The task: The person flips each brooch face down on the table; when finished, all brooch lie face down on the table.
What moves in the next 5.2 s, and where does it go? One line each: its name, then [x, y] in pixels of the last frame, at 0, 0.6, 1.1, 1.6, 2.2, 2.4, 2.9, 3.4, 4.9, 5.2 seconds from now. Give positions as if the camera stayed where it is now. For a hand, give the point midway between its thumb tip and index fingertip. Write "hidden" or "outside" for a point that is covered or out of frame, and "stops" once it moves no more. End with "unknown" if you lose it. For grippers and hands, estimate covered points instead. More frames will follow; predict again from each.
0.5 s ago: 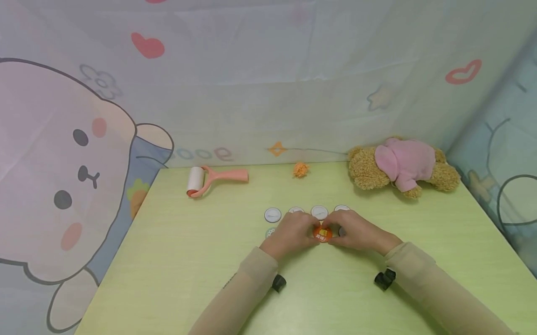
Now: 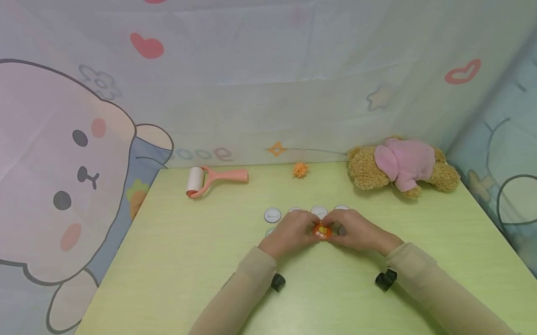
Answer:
right hand: [318, 230] [318, 227] [318, 228] [320, 227] [323, 225] [323, 224] [323, 222] [322, 219] [320, 225] [319, 225]

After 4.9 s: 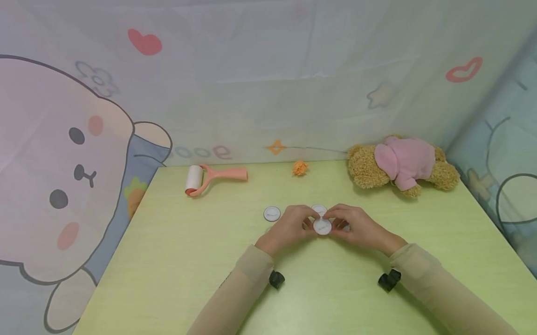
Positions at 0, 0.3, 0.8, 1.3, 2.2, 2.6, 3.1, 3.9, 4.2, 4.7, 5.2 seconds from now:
left hand: [314, 223] [314, 223] [315, 224] [315, 226] [309, 217] [300, 218] [292, 225] stops
right hand: [320, 224] [319, 224] [321, 228] [321, 229] [317, 226] [307, 227] [300, 229] [298, 233] stops

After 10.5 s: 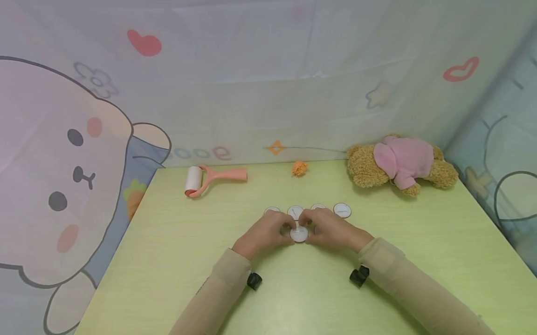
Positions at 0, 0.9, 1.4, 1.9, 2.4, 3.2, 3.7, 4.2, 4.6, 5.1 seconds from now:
left hand: [291, 232] [291, 230] [287, 220] [279, 222] [269, 230] stops
right hand: [298, 229] [298, 228] [295, 225] [286, 227] [279, 231] [276, 233] [275, 233] stops

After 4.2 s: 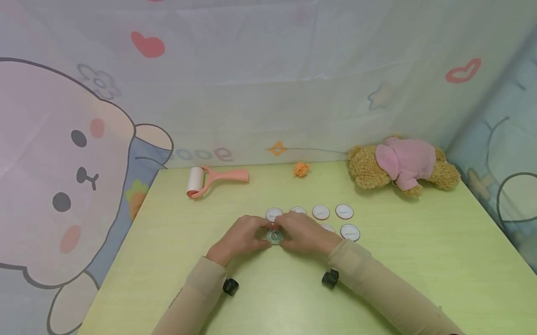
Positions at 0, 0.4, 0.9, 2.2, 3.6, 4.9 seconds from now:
round green brooch with white back: [275, 237] [276, 236] [274, 234] [273, 227] [272, 227] [270, 237]

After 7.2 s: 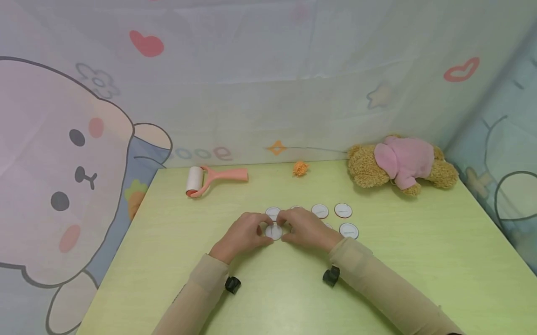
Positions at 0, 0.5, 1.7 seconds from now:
right hand: [279, 229] [285, 228] [296, 231]

